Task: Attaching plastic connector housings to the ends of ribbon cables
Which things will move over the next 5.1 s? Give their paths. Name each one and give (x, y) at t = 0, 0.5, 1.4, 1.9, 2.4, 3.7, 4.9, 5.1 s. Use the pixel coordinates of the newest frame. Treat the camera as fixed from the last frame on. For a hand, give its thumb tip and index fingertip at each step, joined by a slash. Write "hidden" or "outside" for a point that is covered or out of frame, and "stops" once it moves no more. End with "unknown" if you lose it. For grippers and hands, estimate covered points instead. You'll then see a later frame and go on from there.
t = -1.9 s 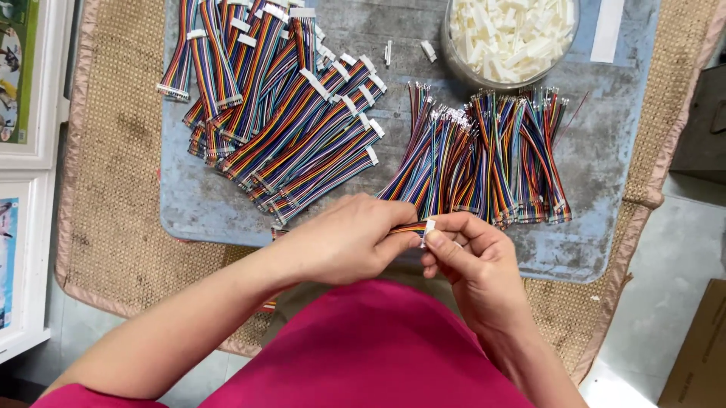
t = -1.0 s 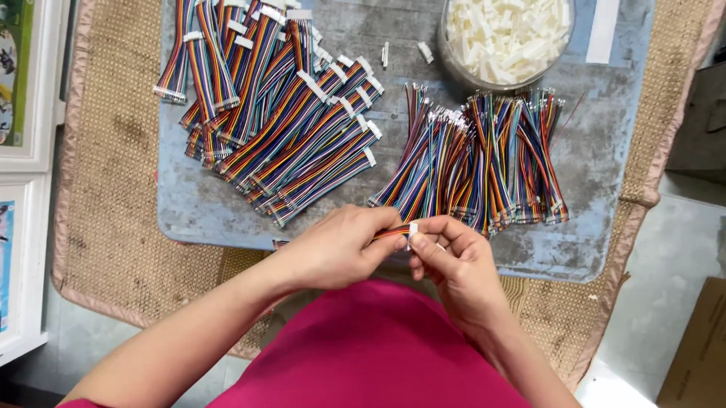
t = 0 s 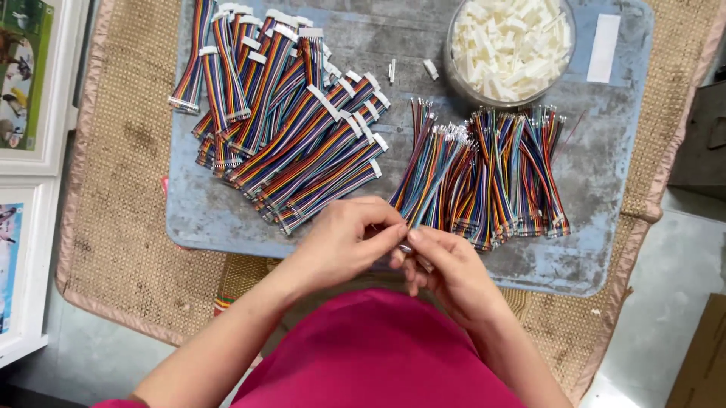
rainbow ribbon cable: (428, 195) (422, 183) (395, 268) (394, 267) (395, 259) (363, 256) (352, 264) (358, 260)
left hand: (404, 229)/(407, 234) (427, 237)/(435, 233) (450, 232)/(443, 252) (438, 240)/(436, 252) (434, 230)/(441, 245) (415, 271)/(416, 280) (413, 269)/(405, 276) (415, 268)/(406, 278)
right hand: (409, 235)/(393, 244) (412, 258)/(427, 281) (452, 212)/(436, 211) (456, 202)/(435, 218) (443, 206)/(427, 211) (439, 260)/(429, 237) (437, 270)/(433, 249) (439, 266)/(434, 251)

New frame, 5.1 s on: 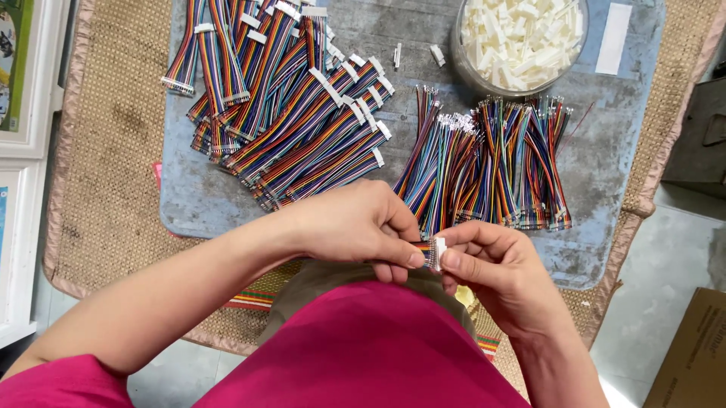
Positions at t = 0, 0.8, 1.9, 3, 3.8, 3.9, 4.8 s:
rainbow ribbon cable: (363, 253) (364, 253) (362, 244) (360, 239) (364, 233) (363, 230) (372, 244)
white plastic connector housing: (439, 253) (437, 253) (430, 245) (432, 241) (430, 238) (431, 232) (426, 236)
left hand: (422, 263)/(412, 272) (420, 263)/(416, 271) (416, 250)/(398, 269) (419, 242)/(392, 258) (412, 246)/(379, 257) (413, 239)/(384, 243) (409, 239)/(390, 246)
right hand: (445, 261)/(439, 246) (438, 258)/(433, 247) (427, 258)/(433, 245) (428, 251)/(433, 244) (431, 248)/(434, 238) (432, 242)/(434, 232) (432, 236)/(424, 229)

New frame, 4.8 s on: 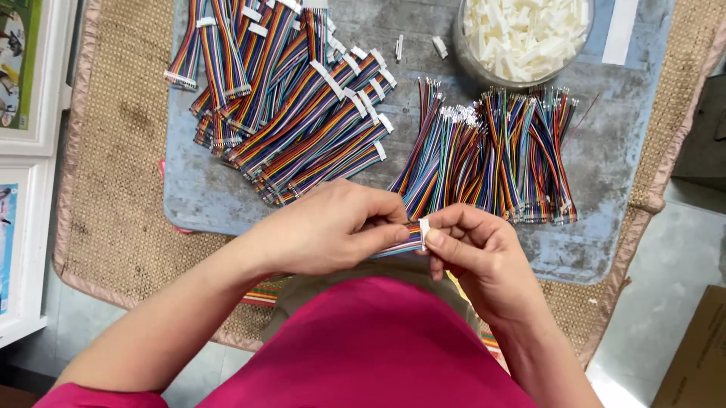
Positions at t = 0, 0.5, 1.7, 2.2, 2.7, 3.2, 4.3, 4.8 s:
rainbow ribbon cable: (370, 240) (370, 227) (319, 168) (328, 183) stops
white plastic connector housing: (424, 232) (430, 223) (375, 150) stops
rainbow ribbon cable: hidden hidden (457, 194) (457, 194) (457, 194) (452, 182) (409, 208) (410, 216)
handful of white connector housings: hidden hidden (515, 24) (616, 43) (529, 186) (473, 270) (458, 284) (456, 293)
left hand: (404, 234)/(386, 243) (406, 223)/(392, 229) (370, 184)/(372, 170) (378, 189)/(374, 179) (437, 242)/(441, 210) (420, 216)/(429, 190) (420, 174)/(437, 175) (412, 148)/(431, 150)
right hand: (429, 233)/(422, 226) (433, 226)/(427, 217) (479, 19)/(497, 28) outside (545, 148)/(529, 137) (453, 234)/(461, 259) (420, 276)/(416, 292) (415, 287)/(406, 301)

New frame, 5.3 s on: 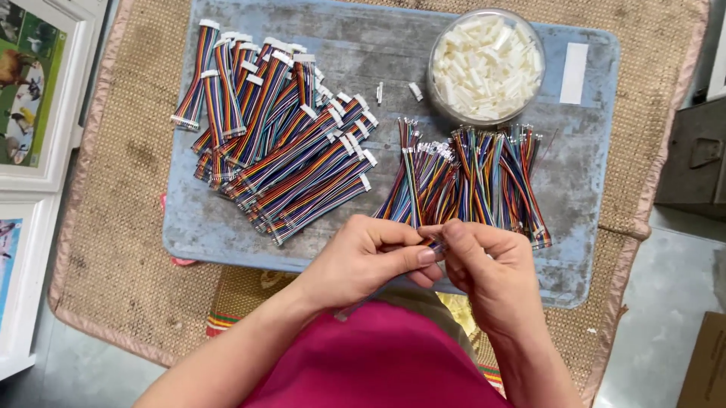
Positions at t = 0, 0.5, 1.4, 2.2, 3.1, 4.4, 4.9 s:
rainbow ribbon cable: (388, 278) (378, 273) (372, 265) (359, 276) (351, 284) (349, 278) (351, 277)
handful of white connector housings: hidden hidden (456, 273) (444, 291) (457, 296) (452, 279) (461, 277)
white plastic connector housing: hidden hidden hidden (412, 256) (426, 271) stops
left hand: (432, 255)/(434, 274) (424, 255)/(428, 264) (415, 252)/(425, 255) (403, 278)/(409, 287) (404, 291)/(402, 297) (403, 285)/(391, 293) (405, 285)/(391, 291)
right hand: (450, 225)/(424, 229) (445, 228)/(417, 218) (460, 229)/(417, 222) (423, 260)/(407, 250) (431, 278)/(418, 263) (431, 282)/(417, 262) (425, 277)/(420, 262)

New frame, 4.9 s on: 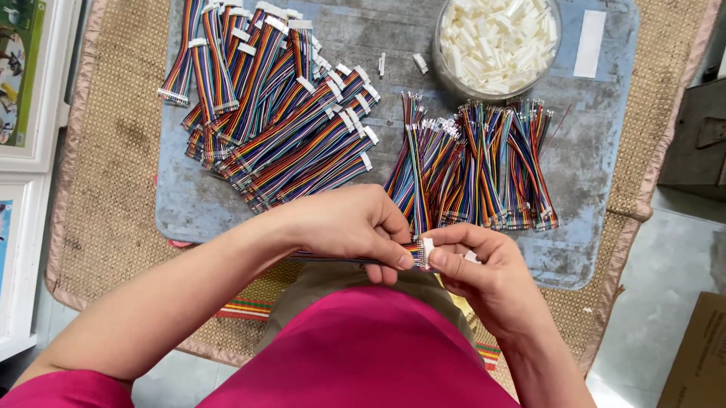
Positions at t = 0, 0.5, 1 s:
right hand: (431, 258)/(426, 243) (422, 250)/(424, 243) (411, 257)/(417, 248)

